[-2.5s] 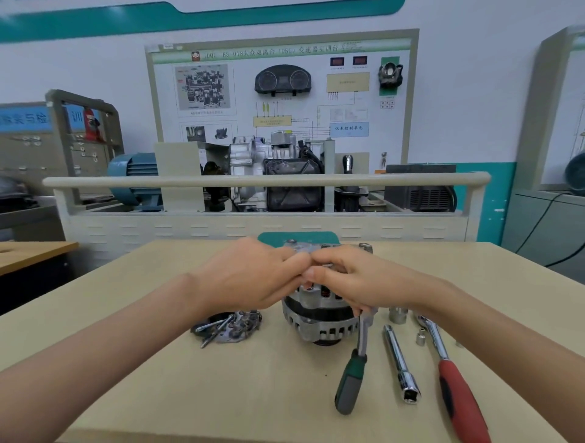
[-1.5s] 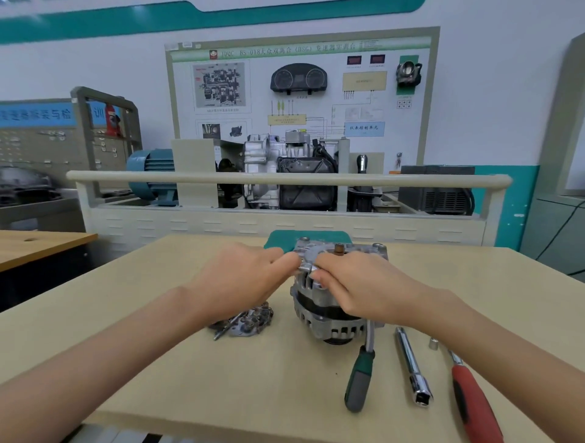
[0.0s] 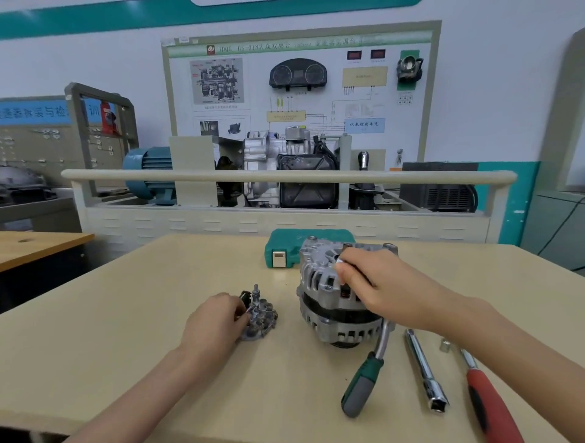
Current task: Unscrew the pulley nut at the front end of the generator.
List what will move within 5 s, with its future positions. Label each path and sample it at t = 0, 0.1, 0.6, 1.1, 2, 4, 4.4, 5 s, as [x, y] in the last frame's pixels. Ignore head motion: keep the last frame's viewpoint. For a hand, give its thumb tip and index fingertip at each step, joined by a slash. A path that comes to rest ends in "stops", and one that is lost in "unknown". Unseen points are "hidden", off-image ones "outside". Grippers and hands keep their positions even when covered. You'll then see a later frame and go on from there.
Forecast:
green-handled ratchet wrench with socket: [381, 345] [382, 342] [382, 342] [410, 332] [451, 285] hidden [425, 246] [428, 225]
silver alternator: [342, 295] [342, 295] [346, 295] [349, 293] [352, 297] stops
left hand: [246, 306]/[243, 314] [248, 304]/[243, 313] [335, 270]/[326, 233] [339, 279]/[339, 244] [318, 250]/[339, 243] [351, 269]/[369, 269] [356, 267]/[372, 263] [354, 269]/[355, 261]
right hand: [329, 265]/[342, 285] [326, 265]/[341, 286] [339, 277]/[327, 275] [395, 256]/[393, 241] [357, 273]/[368, 260] unknown

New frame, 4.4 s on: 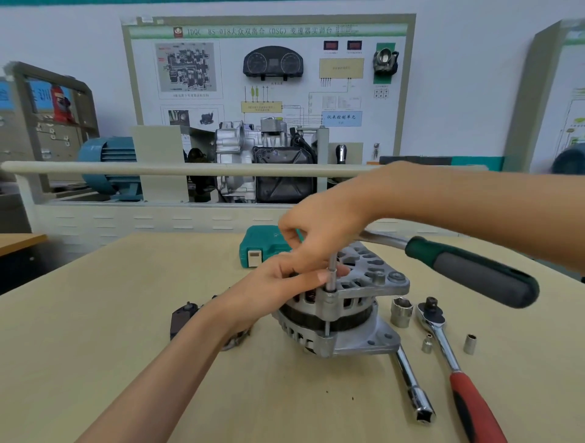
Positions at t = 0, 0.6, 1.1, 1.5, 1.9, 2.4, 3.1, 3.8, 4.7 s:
green-handled ratchet wrench with socket: [409, 247] [412, 224] [415, 205] [410, 207] [417, 203] [426, 216] [426, 214] [414, 209] [409, 201]
left hand: [336, 272]/[354, 266] [334, 274]/[335, 264] [354, 269]/[352, 262] [351, 272]/[354, 260] [348, 268]/[360, 255] [355, 270]/[354, 262] [359, 270]/[368, 262] [352, 274]/[353, 267] [348, 273]/[355, 265]
right hand: [291, 268]/[300, 253] [288, 218]/[315, 204] [307, 213]/[329, 220] [309, 207]/[333, 220] [301, 210]/[333, 227] [310, 204]/[338, 221] [304, 203]/[341, 222] [301, 207]/[332, 224] [296, 209]/[326, 226]

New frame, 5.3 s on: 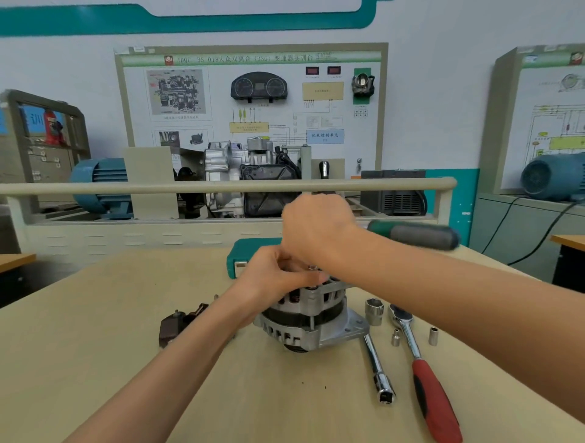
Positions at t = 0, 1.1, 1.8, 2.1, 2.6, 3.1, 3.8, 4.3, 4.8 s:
green-handled ratchet wrench with socket: [373, 227] [374, 216] [360, 212] [362, 216] [365, 214] stops
left hand: [325, 276]/[316, 266] [325, 274]/[330, 265] [311, 274]/[315, 265] [321, 273]/[299, 270] [318, 271]/[306, 266] [320, 271]/[307, 265] [311, 266]/[317, 256] [312, 267]/[312, 257] [308, 270]/[318, 260]
right hand: [291, 216]/[298, 224] [282, 211]/[304, 229] [269, 209]/[296, 230] [275, 209]/[298, 228] [273, 207]/[300, 227] [266, 213]/[300, 225] [275, 206]/[301, 225] stops

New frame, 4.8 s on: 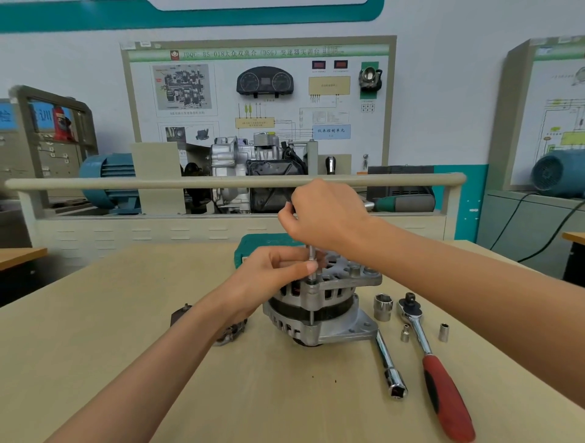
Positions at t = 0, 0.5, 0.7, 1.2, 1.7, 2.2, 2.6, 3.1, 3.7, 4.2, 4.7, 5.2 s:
green-handled ratchet wrench with socket: [375, 205] [376, 198] [378, 201] [377, 208] [378, 212] [372, 209] [352, 209] [379, 220] [309, 218] [331, 235] [322, 228] [374, 213]
left hand: [320, 265]/[329, 255] [321, 262]/[330, 250] [329, 267]/[316, 265] [318, 255]/[334, 254] [323, 260]/[322, 254] [326, 262]/[314, 257] [314, 261]/[326, 261] [313, 265]/[319, 260] [315, 252]/[334, 263] [319, 257]/[334, 268] [322, 260]/[339, 265] [317, 253]/[341, 261]
right hand: [284, 200]/[309, 219] [280, 188]/[310, 209] [282, 190]/[310, 210] [282, 212]/[310, 224] [282, 206]/[308, 217] [283, 203]/[299, 216] [270, 224]/[276, 216] [274, 209]/[295, 214] [297, 199]/[284, 212] [313, 225]/[319, 220] [304, 228]/[297, 215] [284, 210]/[303, 224]

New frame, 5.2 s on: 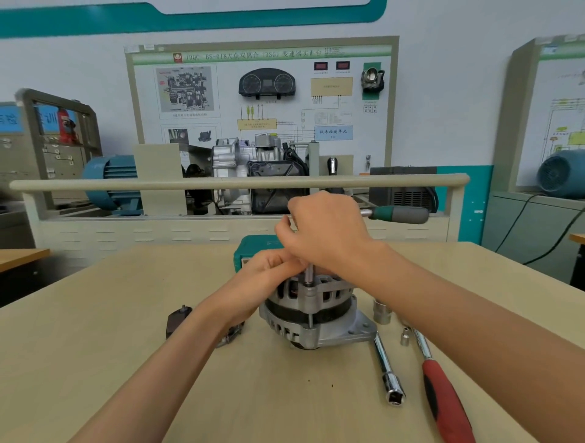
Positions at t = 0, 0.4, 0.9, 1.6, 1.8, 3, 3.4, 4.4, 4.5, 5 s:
green-handled ratchet wrench with socket: [370, 213] [350, 206] [373, 220] [367, 216] [385, 227] [371, 209] [381, 216] [386, 235] [382, 216] [382, 236]
left hand: [313, 254]/[337, 262] [315, 257]/[332, 261] [314, 256]/[333, 264] [317, 260]/[332, 260] [319, 259]/[333, 267] [319, 259]/[339, 254] [321, 261]/[342, 257] [315, 269]/[323, 271] [317, 265]/[325, 267] [314, 270]/[320, 276]
right hand: [278, 210]/[298, 224] [280, 208]/[296, 229] [287, 202]/[303, 223] [290, 197]/[304, 222] [301, 211]/[302, 208] [286, 196]/[306, 217] [304, 189]/[320, 217] [299, 209]/[307, 219] [282, 204]/[304, 223] [299, 212]/[307, 213]

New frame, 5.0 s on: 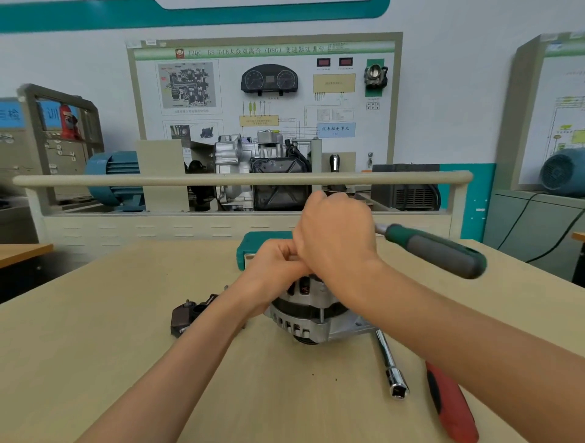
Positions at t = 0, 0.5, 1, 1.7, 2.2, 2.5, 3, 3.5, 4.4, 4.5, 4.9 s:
green-handled ratchet wrench with socket: [388, 232] [316, 253] [352, 202] [385, 219] [315, 225] [371, 205] [326, 222] [332, 219] [375, 210] [316, 271] [381, 215]
left hand: [320, 265]/[325, 271] [322, 265]/[332, 257] [324, 267]/[321, 260] [307, 261]/[318, 263] [321, 266]/[326, 261] [309, 262]/[319, 256] [326, 264]/[333, 255] [323, 264]/[326, 257] [317, 264]/[330, 258] [322, 261]/[335, 254] [315, 260]/[325, 258]
right hand: [305, 208]/[313, 209] [294, 197]/[295, 227] [298, 201]/[298, 226] [292, 224]/[303, 218] [306, 187]/[302, 223] [292, 217]/[292, 219] [327, 183]/[320, 219] [333, 191]/[329, 219] [300, 197]/[306, 227] [305, 187]/[313, 228] [293, 203]/[300, 224]

